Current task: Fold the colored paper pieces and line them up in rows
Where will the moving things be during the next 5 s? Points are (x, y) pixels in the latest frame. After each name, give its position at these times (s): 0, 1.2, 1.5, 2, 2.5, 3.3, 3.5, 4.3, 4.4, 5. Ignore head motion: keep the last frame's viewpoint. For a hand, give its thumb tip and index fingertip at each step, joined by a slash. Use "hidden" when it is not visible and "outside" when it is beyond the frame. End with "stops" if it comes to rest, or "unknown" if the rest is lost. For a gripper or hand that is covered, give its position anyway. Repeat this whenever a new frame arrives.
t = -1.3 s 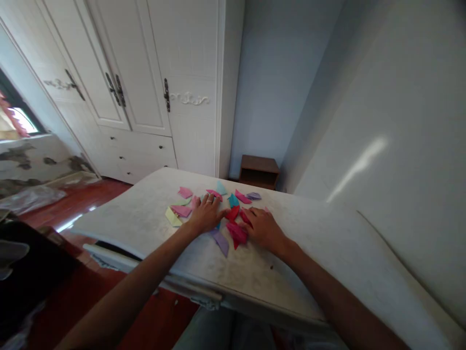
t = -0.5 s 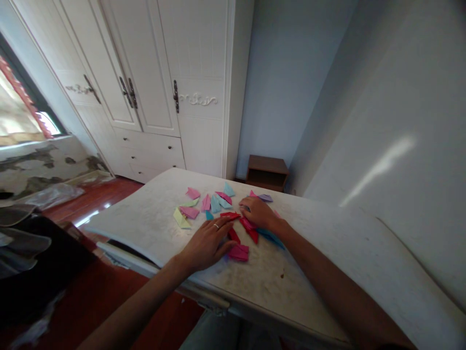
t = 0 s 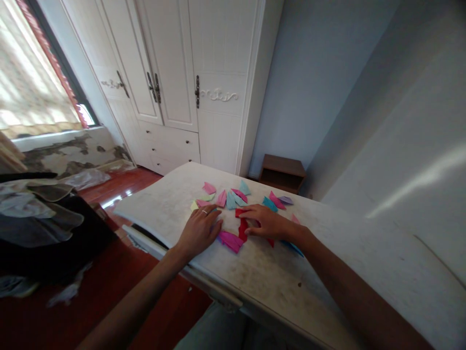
pink folded paper: hidden (212, 207) (218, 211) hidden hidden (221, 211) stops
blue paper boat: hidden (219, 216) (225, 220) (225, 224) stops
small red folded paper: (240, 212) (250, 214) (248, 214) (254, 212) (254, 212) (254, 212) (253, 210) (231, 203) stops
magenta folded paper: hidden hidden hidden hidden (264, 220) (269, 228) (270, 227) (262, 218) (259, 216) (266, 204)
pink paper boat: (296, 220) (296, 220) (300, 224) (302, 226) (303, 228) (303, 228) (303, 228) (303, 233) (303, 232) (300, 229)
pink folded paper: (221, 198) (221, 198) (221, 198) (224, 198) (218, 184) stops
lavender folded paper: (286, 200) (286, 200) (286, 200) (286, 200) (287, 200) (295, 201) stops
left hand: (221, 221)/(223, 214) (210, 210)/(207, 204) (221, 218)/(217, 206) (229, 213)/(230, 205) (231, 198)/(228, 192) (278, 239)/(280, 229) (275, 239)/(277, 227) (254, 222)/(256, 214) (255, 224)/(258, 217) (267, 252)/(267, 252)
right hand: (245, 232)/(237, 218) (248, 212)/(243, 207) (242, 217)/(239, 213) (252, 205)/(248, 197) (285, 204)/(282, 202) (284, 202)/(281, 196) (273, 215)/(267, 205) (269, 214)/(265, 205) (261, 218)/(258, 212) (264, 207)/(264, 200)

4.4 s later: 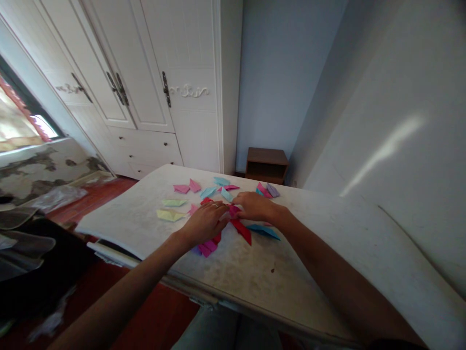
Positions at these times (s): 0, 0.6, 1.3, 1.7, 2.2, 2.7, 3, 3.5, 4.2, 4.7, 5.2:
magenta folded paper: (234, 211) (242, 197) (239, 201) (242, 201) stops
left hand: (229, 220)/(232, 212) (236, 246)/(239, 246) (246, 278)/(221, 290) (234, 272)/(208, 287) (227, 268)/(203, 283) (225, 278)/(204, 281) (226, 274)/(208, 278) (250, 269)/(233, 276) (248, 265)/(229, 278) (247, 261)/(228, 273) (240, 259)/(235, 272)
right hand: (237, 213)/(234, 207) (240, 201)/(240, 194) (240, 197)/(243, 203) (213, 197)/(216, 196) (211, 190)/(205, 189) (246, 206)/(247, 205) (298, 233)/(316, 244) (310, 247)/(329, 263) (307, 249)/(325, 264) (297, 262)/(320, 279) (299, 259)/(322, 279)

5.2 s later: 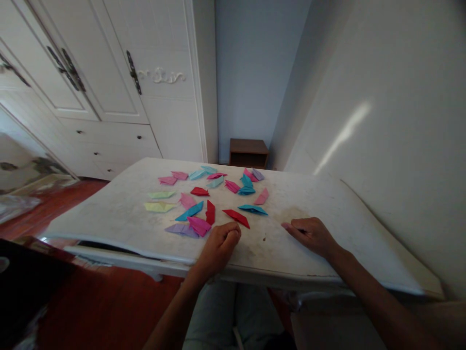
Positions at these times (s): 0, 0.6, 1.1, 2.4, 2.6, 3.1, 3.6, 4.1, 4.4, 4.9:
magenta folded paper: (199, 226) (199, 226) (199, 226) (199, 226) (198, 227) (198, 227) (206, 230) (205, 228) (210, 207) (226, 198)
left hand: (237, 233)/(233, 244) (240, 241)/(234, 251) (238, 243)/(231, 252) (246, 250)/(250, 257) (246, 251)/(252, 257) (247, 248)/(250, 256) (247, 247)/(254, 250) (246, 244)/(252, 246) (245, 241)/(251, 242) (222, 214)/(215, 214)
right hand: (285, 226)/(303, 239) (286, 221)/(303, 233) (285, 221)/(300, 233) (204, 233)/(209, 220) (204, 236)/(210, 225) (205, 235)/(207, 229) (208, 230)/(205, 225) (207, 225)/(203, 228) (210, 213)/(218, 214) (225, 205)/(229, 202)

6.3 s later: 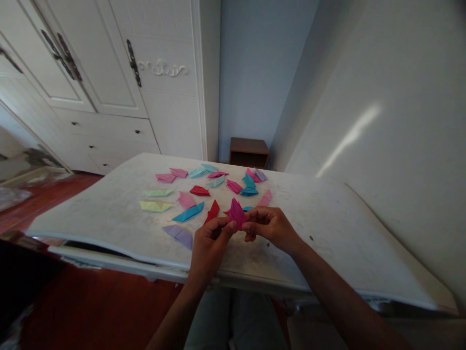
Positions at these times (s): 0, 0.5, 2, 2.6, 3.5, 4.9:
magenta folded paper: (237, 214) (237, 214) (344, 189) (341, 186) (347, 186) (349, 187)
red paper boat: (242, 218) (242, 218) (242, 218) (242, 218) (242, 218) (252, 219)
left hand: (235, 224)/(236, 227) (235, 223)/(237, 228) (295, 242)/(287, 254) (290, 248)/(284, 258) (290, 243)/(284, 258) (240, 213)/(244, 216)
right hand: (241, 229)/(241, 225) (242, 228)/(242, 224) (348, 191)/(345, 191) (352, 187)/(347, 184) (349, 187)/(348, 186) (293, 208)/(290, 214)

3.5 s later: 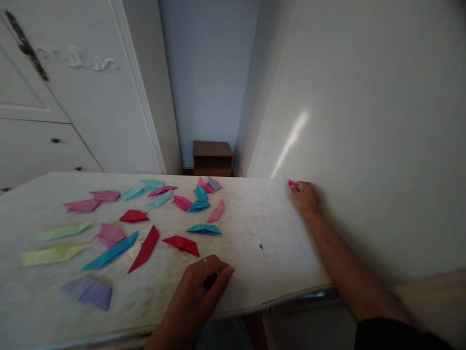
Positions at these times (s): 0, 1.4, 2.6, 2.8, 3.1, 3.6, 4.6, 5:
red paper boat: (182, 245) (187, 251) (224, 242) (222, 234) (252, 215) (303, 217) (305, 213) (307, 212)
left hand: (232, 268)/(229, 285) (171, 247)/(179, 248) (211, 241)/(209, 238) (211, 238)/(207, 237) (240, 216)/(233, 214) (293, 210)/(293, 211) (304, 215)/(297, 210) (305, 212)/(297, 206)
right hand: (294, 186)/(293, 185) (242, 219)/(243, 224) (240, 236)/(242, 245) (241, 236)/(244, 247) (241, 244)/(253, 254) (256, 249)/(258, 258) (254, 253)/(252, 262) (253, 253)/(252, 261)

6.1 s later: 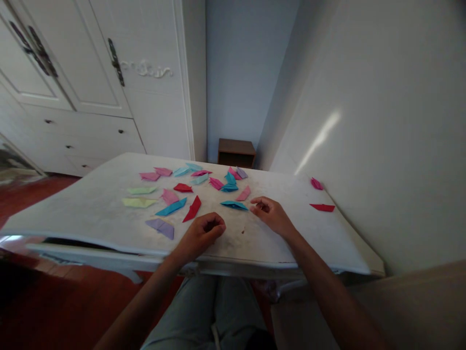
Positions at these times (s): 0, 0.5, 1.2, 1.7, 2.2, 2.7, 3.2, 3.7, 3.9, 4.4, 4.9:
blue paper boat: (234, 205) (235, 197) (223, 212) (229, 205) (296, 203) stops
left hand: (226, 228)/(223, 231) (224, 226)/(223, 230) (213, 211)/(210, 216) (213, 211)/(211, 218) (219, 216)/(216, 221) (220, 218)/(217, 223) (221, 218)/(218, 224) (219, 218)/(216, 222) (198, 211)/(198, 215) (172, 192)/(169, 187) (174, 185)/(169, 188)
right hand: (251, 208)/(250, 205) (242, 201)/(242, 207) (234, 209)/(237, 219) (242, 205)/(244, 205) (306, 204)/(310, 204) (302, 205)/(298, 199) (288, 214)/(286, 206) (287, 207)/(284, 216) (277, 211)/(277, 224) (276, 218)/(277, 226) (275, 218)/(276, 225)

